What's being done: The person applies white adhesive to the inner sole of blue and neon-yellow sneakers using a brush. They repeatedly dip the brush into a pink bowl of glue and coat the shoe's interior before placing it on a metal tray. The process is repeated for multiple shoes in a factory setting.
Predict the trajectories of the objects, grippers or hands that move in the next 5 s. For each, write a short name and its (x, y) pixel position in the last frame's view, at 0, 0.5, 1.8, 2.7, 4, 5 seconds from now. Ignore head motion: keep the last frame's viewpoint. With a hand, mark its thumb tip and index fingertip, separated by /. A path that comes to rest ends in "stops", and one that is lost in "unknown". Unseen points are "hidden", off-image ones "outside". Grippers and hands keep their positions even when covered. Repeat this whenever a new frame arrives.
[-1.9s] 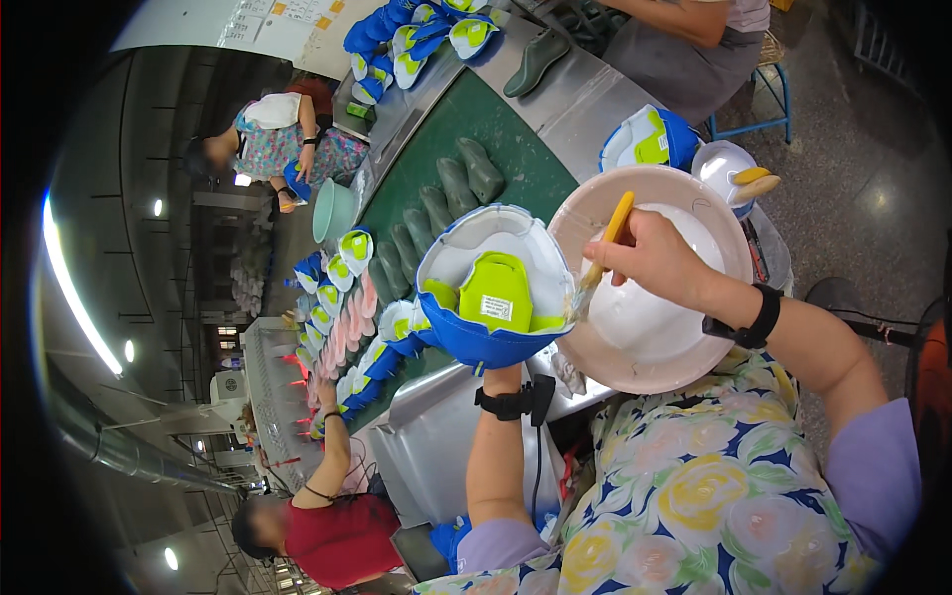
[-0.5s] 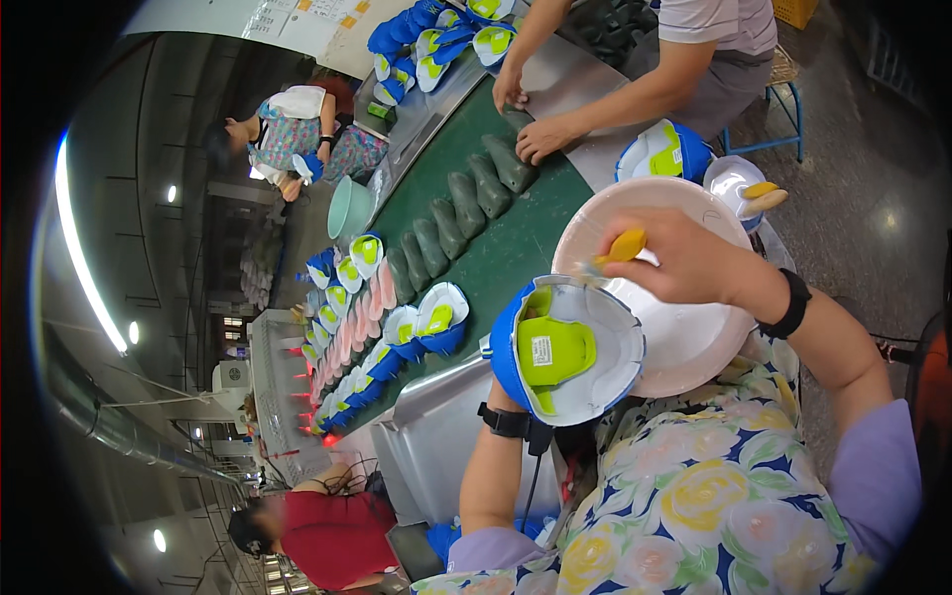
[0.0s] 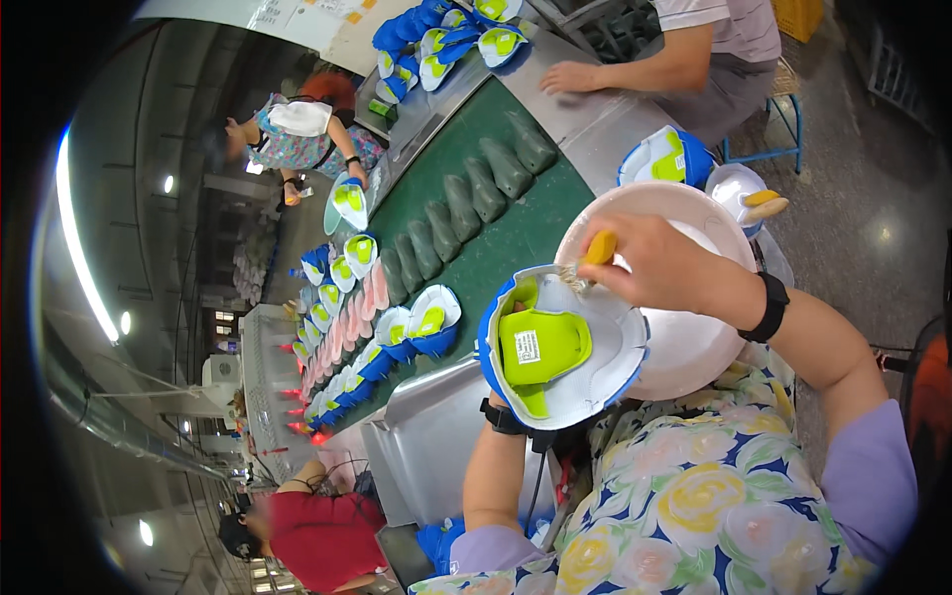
yellow-handled glue brush: (591, 257) (673, 265) (680, 316) (690, 327) (638, 310) (624, 261)
blue and neon-yellow sneaker upper: (562, 347) (466, 288) (438, 301) stops
blue and neon-yellow sneaker upper: hidden hidden (539, 548) (491, 420) (418, 456) (533, 301)
left hand: (492, 317)/(517, 290) (471, 306)/(462, 295) (545, 573)/(554, 564) (487, 442)/(441, 433) (399, 456)/(384, 437) (514, 319)/(503, 297)
right hand: (592, 276)/(602, 256) (670, 259)/(674, 252) (677, 306)/(675, 297) (691, 325)/(690, 311) (653, 320)/(644, 309) (613, 264)/(630, 256)

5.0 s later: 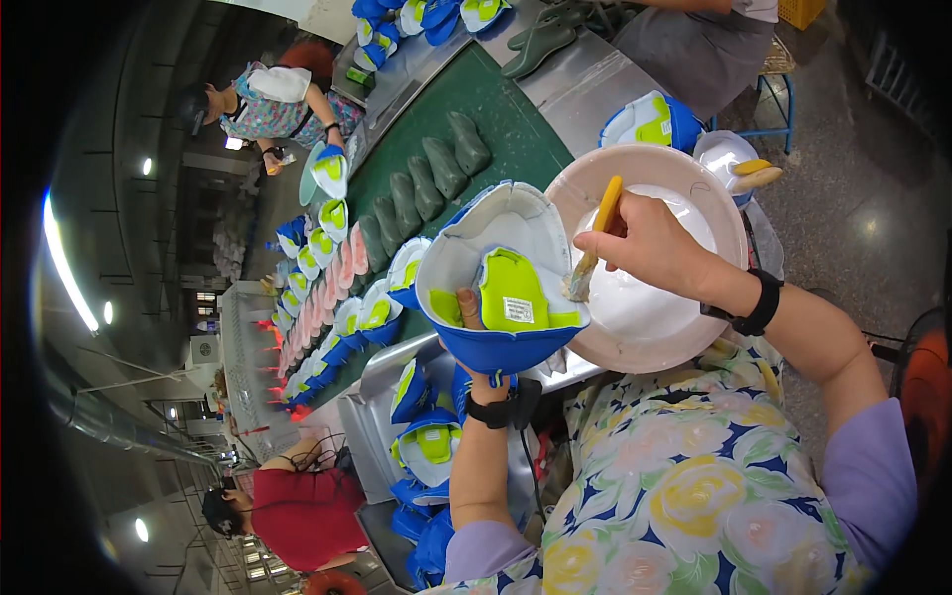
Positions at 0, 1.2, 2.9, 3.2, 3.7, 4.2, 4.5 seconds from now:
yellow-handled glue brush: (595, 238) (577, 270) (646, 236) (618, 228) (643, 190) (620, 163) (626, 191)
blue and neon-yellow sneaker upper: (498, 278) (551, 327) (446, 241) (431, 247) stops
blue and neon-yellow sneaker upper: (463, 390) (463, 390) (463, 390) (463, 390) (463, 333) (540, 257) (525, 242)
left hand: (479, 297)/(468, 273) (534, 313)/(554, 292) (436, 264)/(433, 255) (462, 370)/(482, 340) (431, 321)/(450, 302) (477, 256)/(504, 228) (472, 247)/(471, 226)
right hand: (583, 242)/(602, 233) (583, 284)/(574, 268) (645, 239)/(650, 227) (617, 239)/(621, 228) (642, 206)/(644, 191) (610, 173)/(624, 159) (617, 186)/(631, 191)

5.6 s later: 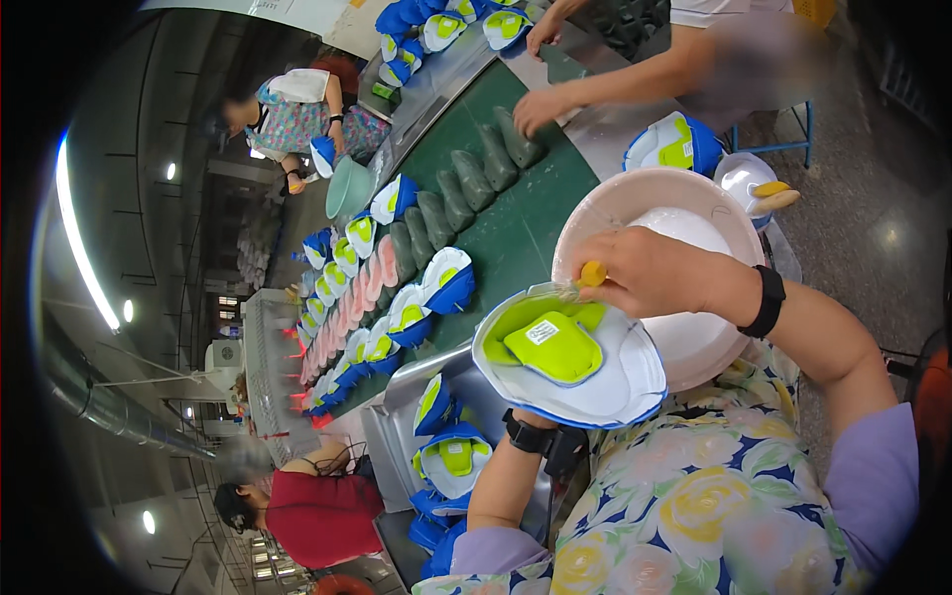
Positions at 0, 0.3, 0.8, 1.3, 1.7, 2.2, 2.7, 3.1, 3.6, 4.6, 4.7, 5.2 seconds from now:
yellow-handled glue brush: (586, 277) (618, 262) (644, 301) (619, 258) (665, 256) (661, 248) (640, 255) (647, 305) (610, 232) (646, 269) (648, 263) (598, 342)
blue and neon-yellow sneaker upper: (568, 354) (573, 357) (550, 353) (535, 327) (472, 257) (459, 271) stops
blue and neon-yellow sneaker upper: (434, 405) (434, 405) (434, 405) (434, 405) (434, 405) (417, 421) (527, 389) (530, 375) hidden hidden (545, 297) (649, 396)
left hand: (540, 330)/(572, 313) (529, 320)/(557, 304) (491, 324)/(517, 303) (479, 306)/(504, 286) (484, 275)/(473, 264) (453, 410)/(442, 391) (494, 369)/(511, 338) (533, 383)/(537, 350) unknown
right hand: (589, 298)/(585, 278) (618, 285)/(622, 270) (644, 307)/(636, 296) (616, 260)/(635, 249) (665, 252)/(670, 243) (665, 248)/(665, 234) (637, 264)/(639, 251) (657, 318)/(653, 306) (615, 255)/(613, 236) (635, 266)/(644, 263) (640, 268)/(643, 259) (604, 355)/(597, 344)

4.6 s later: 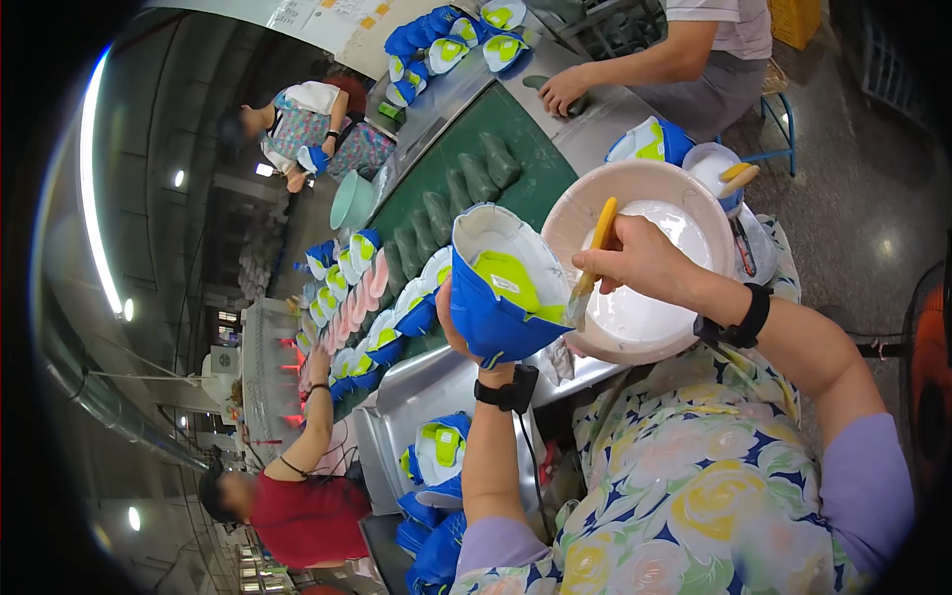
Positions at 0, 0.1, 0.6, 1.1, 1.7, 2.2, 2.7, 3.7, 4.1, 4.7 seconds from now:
yellow-handled glue brush: (592, 260) (591, 252) (529, 312) (581, 251) (626, 285) (595, 231) (650, 223) (613, 250) (601, 271) (566, 205)
blue and neon-yellow sneaker upper: hidden (497, 286) (592, 376) (578, 342) (569, 345) (527, 301) (454, 250) (454, 261) stops
blue and neon-yellow sneaker upper: hidden hidden hidden hidden hidden hidden hidden (424, 347) (509, 374) (492, 327)
right hand: (579, 256)/(593, 257) (580, 255)/(589, 251) (538, 326)/(526, 311) (580, 270)/(579, 254) (629, 287)/(620, 279) (589, 237)/(602, 225) (646, 223)/(654, 217) (610, 262)/(616, 251) (600, 288)/(600, 275) (568, 221)/(568, 204)

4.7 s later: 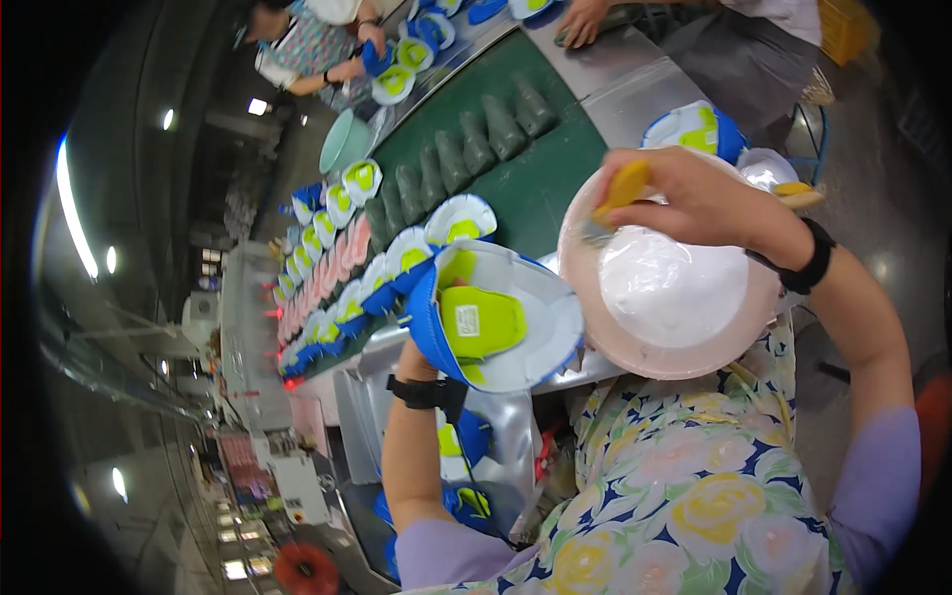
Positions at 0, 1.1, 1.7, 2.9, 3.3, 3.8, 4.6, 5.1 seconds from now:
yellow-handled glue brush: (616, 202) (650, 213) (612, 216) (634, 216) (733, 221) (698, 239) (640, 269) (643, 286)
blue and neon-yellow sneaker upper: (494, 315) (532, 278) (595, 311) (594, 318) (577, 309) (622, 365) (638, 368) (665, 359)
left hand: (424, 288)/(448, 268) (466, 261)/(494, 229) (546, 292)/(576, 249) (509, 282)/(529, 261) (501, 291)/(526, 267) (572, 294)/(618, 281) (598, 302)/(640, 282) (614, 300)/(660, 281)
right hand: (615, 223)/(617, 201) (644, 236)/(643, 213) (611, 231)/(613, 209) (630, 236)/(645, 210) (729, 216)/(727, 204) (700, 247)/(677, 234) (642, 294)/(656, 281) (658, 288)/(653, 275)

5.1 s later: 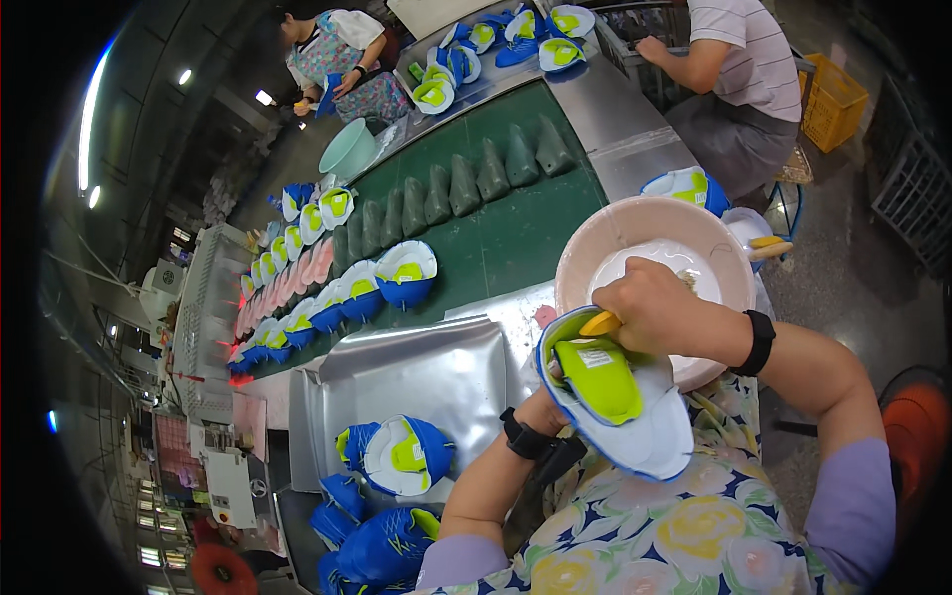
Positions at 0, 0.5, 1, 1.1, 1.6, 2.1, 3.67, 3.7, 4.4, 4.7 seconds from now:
yellow-handled glue brush: (598, 324) (597, 309) (595, 297) (599, 311) (585, 303) (585, 304) (723, 280) (722, 286) (692, 261) (677, 264)
blue and neon-yellow sneaker upper: (613, 393) (609, 384) (613, 373) (616, 389) (603, 390) (609, 375) (434, 254) stops
blue and neon-yellow sneaker upper: (406, 455) (406, 455) (406, 455) (406, 455) (406, 455) (406, 455) (406, 455) (406, 455) (501, 359) (504, 356)
left hand: (570, 334)/(615, 325) (554, 326)/(616, 314) (551, 357)/(608, 322) (554, 351)/(609, 319) (544, 335)/(602, 314) (572, 322)/(599, 301) (399, 439)/(373, 427) (411, 432)/(383, 419) (467, 406)/(468, 396) (484, 400)/(472, 371)
right hand: (612, 327)/(608, 315) (607, 320)/(606, 310) (604, 317)/(598, 300) (604, 327)/(599, 306) (597, 322)/(593, 306) (594, 318)/(603, 299) (738, 247)/(725, 268) (732, 263)/(722, 275) (690, 267)/(685, 261) (669, 273)/(668, 270)

